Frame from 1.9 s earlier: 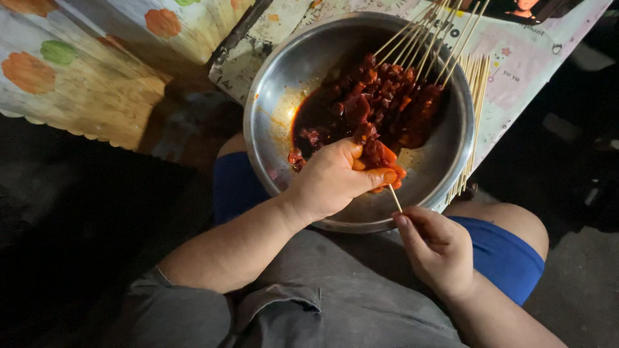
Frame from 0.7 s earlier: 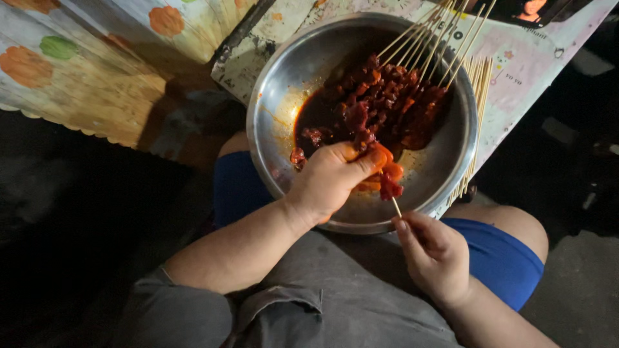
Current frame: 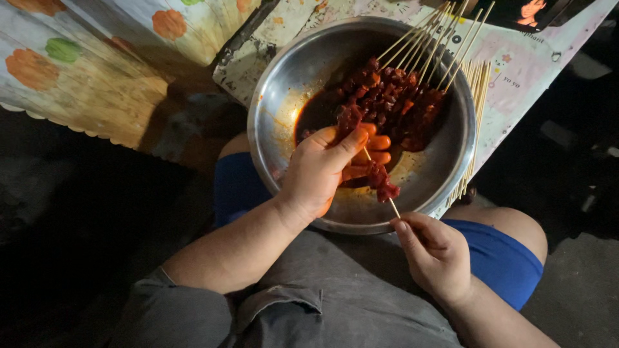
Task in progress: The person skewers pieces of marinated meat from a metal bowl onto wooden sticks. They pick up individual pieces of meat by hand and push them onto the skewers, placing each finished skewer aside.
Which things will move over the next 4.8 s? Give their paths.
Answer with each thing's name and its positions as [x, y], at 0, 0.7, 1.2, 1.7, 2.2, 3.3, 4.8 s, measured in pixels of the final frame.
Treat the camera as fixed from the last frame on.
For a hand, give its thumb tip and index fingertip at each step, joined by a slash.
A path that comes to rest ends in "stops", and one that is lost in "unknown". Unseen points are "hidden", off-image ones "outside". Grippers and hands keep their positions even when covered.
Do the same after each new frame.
wooden skewer loaded with marinated meat: [373, 168] [374, 175] [372, 175] [376, 178] [378, 177] [407, 149] hidden
left hand: [356, 131]/[374, 131] [340, 118]/[365, 118] [341, 120]/[359, 117] [349, 133]/[367, 130] [362, 143]/[372, 129] [360, 185]/[354, 142] [345, 187]/[334, 172]
right hand: [398, 229]/[393, 223] [400, 231]/[395, 221] [398, 233]/[392, 224] [399, 233]/[398, 223] [402, 230]/[399, 222] [433, 215]/[437, 195] [471, 128]/[477, 132]

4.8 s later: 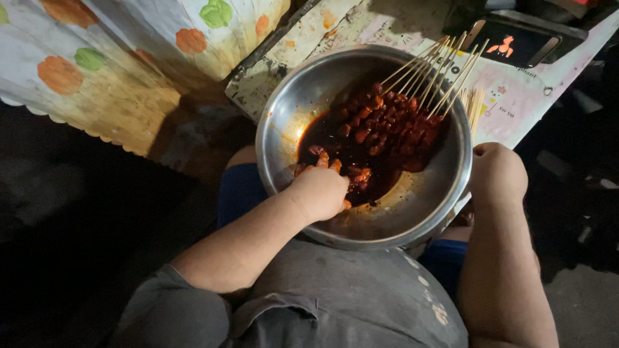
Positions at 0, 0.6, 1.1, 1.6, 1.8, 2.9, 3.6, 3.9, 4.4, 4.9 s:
thin wooden skewer: hidden hidden hidden [425, 208] [369, 214] [387, 187] [373, 192] [371, 191] [370, 195] [367, 195]
red marinated meat piece: hidden hidden hidden hidden hidden [338, 142] [342, 146] [339, 148] [343, 157] [340, 157]
left hand: [345, 206]/[335, 191] [343, 205]/[335, 190] [324, 147]/[321, 138] [305, 158]/[309, 155] [315, 155]/[316, 156] [333, 139]/[342, 128] [331, 132]/[341, 123] [334, 135]/[343, 123] [341, 151]/[352, 140] [339, 142]/[348, 132]
right hand: [466, 157]/[472, 161] [483, 151]/[483, 155] [511, 157]/[510, 149] [458, 283]/[447, 271] [413, 274]/[400, 268] [403, 236]/[398, 227] [395, 242]/[391, 237] [393, 241]/[391, 236] [393, 242]/[393, 236] [390, 245]/[387, 239]

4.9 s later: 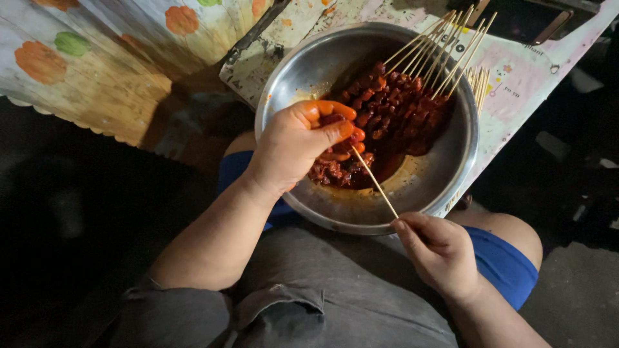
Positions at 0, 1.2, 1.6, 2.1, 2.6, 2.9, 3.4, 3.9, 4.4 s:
thin wooden skewer: [373, 180] [380, 182] [381, 183] [386, 180] [386, 182] [391, 173] [394, 171] [412, 165] [395, 176]
red marinated meat piece: [347, 140] [361, 152] [367, 158] [371, 148] [378, 154] [397, 180] [399, 169] [413, 165] [395, 175]
left hand: [346, 124]/[355, 114] [356, 136]/[358, 132] [366, 147]/[370, 140] [359, 128]/[379, 135] [369, 140]/[386, 140] [395, 169]/[406, 171] [393, 167]/[405, 167] [347, 135]/[360, 122] [355, 129]/[368, 116]
right hand: [397, 231]/[394, 224] [402, 231]/[400, 223] [400, 234]/[398, 226] [401, 227]/[402, 222] [398, 229]/[400, 222] [403, 222]/[402, 217] [407, 219]/[404, 217] [421, 217]/[415, 211] [410, 224]/[407, 218]

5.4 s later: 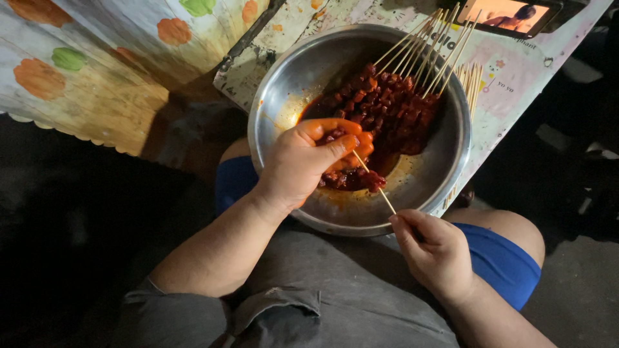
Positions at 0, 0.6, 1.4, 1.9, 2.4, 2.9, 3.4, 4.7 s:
thin wooden skewer: [372, 178] [374, 183] [379, 177] [397, 168] [393, 169] [397, 169] [397, 168] [387, 174]
red marinated meat piece: [373, 181] [377, 188] [382, 183] [400, 174] [396, 176] [398, 175] [400, 175] [390, 179]
red marinated meat piece: [339, 138] [354, 150] [375, 165] [393, 156] [389, 157] [392, 157] [394, 157] [382, 163]
red marinated meat piece: hidden hidden hidden hidden hidden [337, 154] [330, 137] [323, 124]
left hand: [347, 139]/[357, 127] [347, 139]/[354, 138] [352, 144]/[366, 133] [331, 140]/[328, 129] [340, 192]/[330, 179] [349, 162]/[348, 143] [332, 136]/[341, 126] [329, 121]/[338, 105]
right hand: [394, 227]/[395, 219] [396, 229]/[395, 225] [399, 225]/[397, 220] [413, 219]/[408, 214] [410, 224]/[404, 217] [412, 222]/[406, 216] [413, 224]/[407, 216] [405, 225]/[401, 220]

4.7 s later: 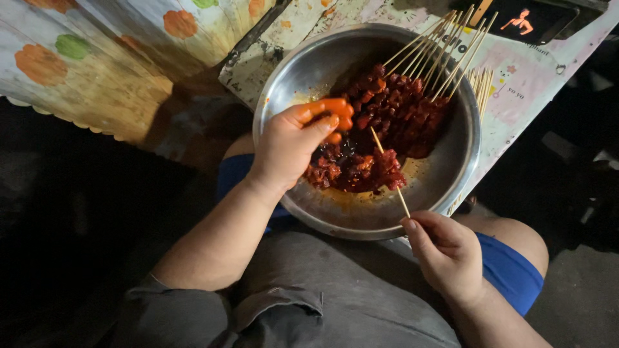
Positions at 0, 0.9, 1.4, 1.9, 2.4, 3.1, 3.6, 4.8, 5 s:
thin wooden skewer: [392, 175] [376, 186] [378, 184] [380, 181] [385, 176] [388, 175] [381, 178] [394, 167] [392, 166]
red marinated meat piece: [395, 180] [378, 188] [382, 191] [384, 190] [386, 174] [393, 191] [387, 199] [402, 192] [401, 193]
red marinated meat piece: [387, 163] [369, 173] [374, 178] [376, 175] [378, 154] [382, 148] [376, 165] [397, 176] [396, 178]
red marinated meat piece: [330, 123] [345, 145] [357, 155] [366, 156] [370, 130] [372, 122] [370, 144] [392, 160] [390, 162]
left hand: [336, 119]/[346, 103] [343, 129]/[351, 123] [356, 140]/[361, 138] [366, 151]/[377, 153] [390, 168]/[397, 166] [372, 156]/[380, 131] [366, 141]/[385, 144] [298, 154]/[299, 152] [299, 156]/[297, 155]
right hand: [408, 226]/[404, 221] [396, 232]/[397, 224] [396, 231]/[397, 225] [397, 231]/[399, 222] [397, 229]/[395, 221] [402, 227]/[402, 221] [394, 232]/[396, 223] [410, 229]/[407, 223] [409, 230]/[406, 222]

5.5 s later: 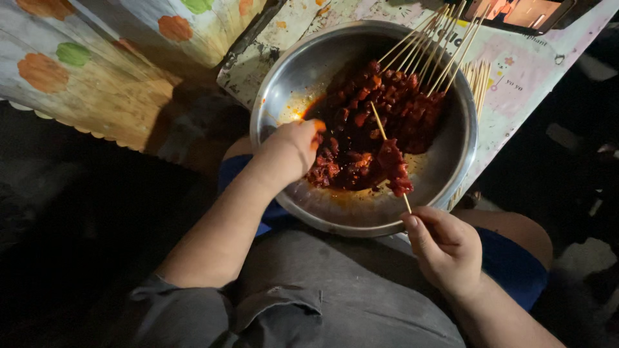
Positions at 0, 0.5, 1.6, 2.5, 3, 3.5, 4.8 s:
thin wooden skewer: [392, 159] [399, 156] [395, 157] [365, 171] [370, 171] [374, 172] [387, 177]
red marinated meat piece: [400, 186] [407, 183] [404, 182] [378, 194] [383, 195] [386, 193] [394, 199]
red marinated meat piece: [395, 170] [402, 167] [399, 167] [370, 181] [375, 182] [377, 180] [389, 185]
red marinated meat piece: [390, 154] [397, 151] [393, 151] [361, 166] [367, 168] [369, 166] [384, 170]
red marinated meat piece: hidden [324, 125] [335, 125] [328, 118] [337, 122] [342, 120] [367, 129]
left hand: [316, 140]/[321, 125] [326, 133]/[329, 118] [325, 118]/[341, 115] [318, 96]/[332, 95] [332, 105]/[343, 100] [337, 110]/[348, 106] [377, 132]/[387, 122]
right hand: [409, 224]/[405, 216] [416, 220]/[411, 214] [414, 220]/[408, 215] [392, 229]/[392, 220] [394, 230]/[393, 221] [397, 226]/[397, 221] [398, 235]/[396, 225]

